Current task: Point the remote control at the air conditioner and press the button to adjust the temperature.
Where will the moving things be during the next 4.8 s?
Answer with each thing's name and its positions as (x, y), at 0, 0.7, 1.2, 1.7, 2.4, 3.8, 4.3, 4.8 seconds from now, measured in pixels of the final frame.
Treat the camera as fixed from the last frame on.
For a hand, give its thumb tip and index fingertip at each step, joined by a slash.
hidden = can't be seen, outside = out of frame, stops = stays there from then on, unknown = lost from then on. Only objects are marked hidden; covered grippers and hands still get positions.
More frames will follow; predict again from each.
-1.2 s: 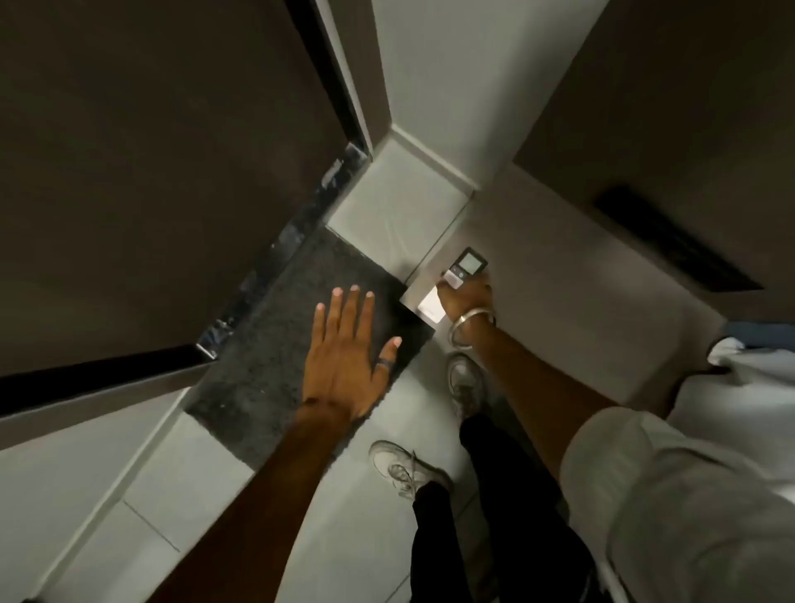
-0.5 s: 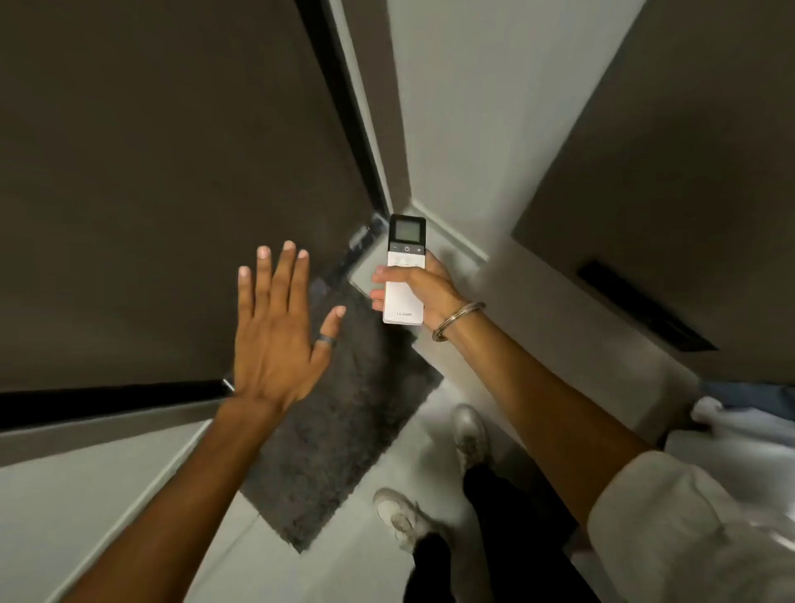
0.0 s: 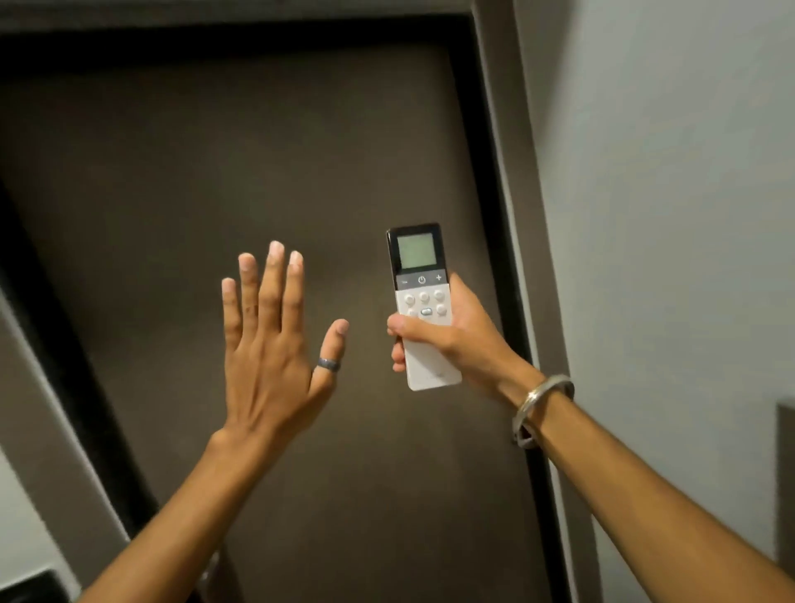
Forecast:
white and black AC remote control: (424, 307) (270, 100) (210, 39) (185, 9) (197, 43) (168, 14) (172, 5) outside
left hand: (335, 321)/(284, 258) (150, 119)/outside (69, 48)/outside (64, 48)/outside (76, 65)/outside (59, 38)/outside (56, 29)/outside (35, 32)/outside
right hand: (394, 325)/(412, 298) (245, 56)/(235, 64) outside outside outside outside outside outside

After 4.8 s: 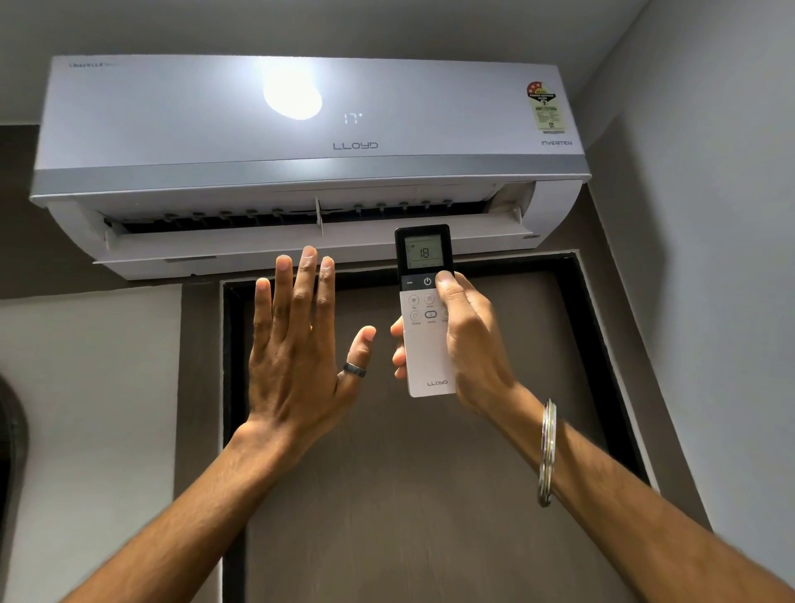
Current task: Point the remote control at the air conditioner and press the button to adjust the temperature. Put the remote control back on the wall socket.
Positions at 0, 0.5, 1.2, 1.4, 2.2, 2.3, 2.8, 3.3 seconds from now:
white and black AC remote control: (429, 311) (426, 311) (426, 305) (426, 305) (466, 373) (486, 440) outside hidden
left hand: (366, 325)/(317, 259) (360, 323)/(311, 257) (358, 313)/(310, 249) (357, 315)/(309, 251) (398, 384)/(357, 321) (437, 469)/(396, 400) outside unknown
right hand: (438, 275)/(415, 286) (439, 274)/(414, 285) (438, 267)/(418, 275) (437, 269)/(416, 278) (435, 360)/(473, 342) (468, 442)/(499, 424) outside unknown

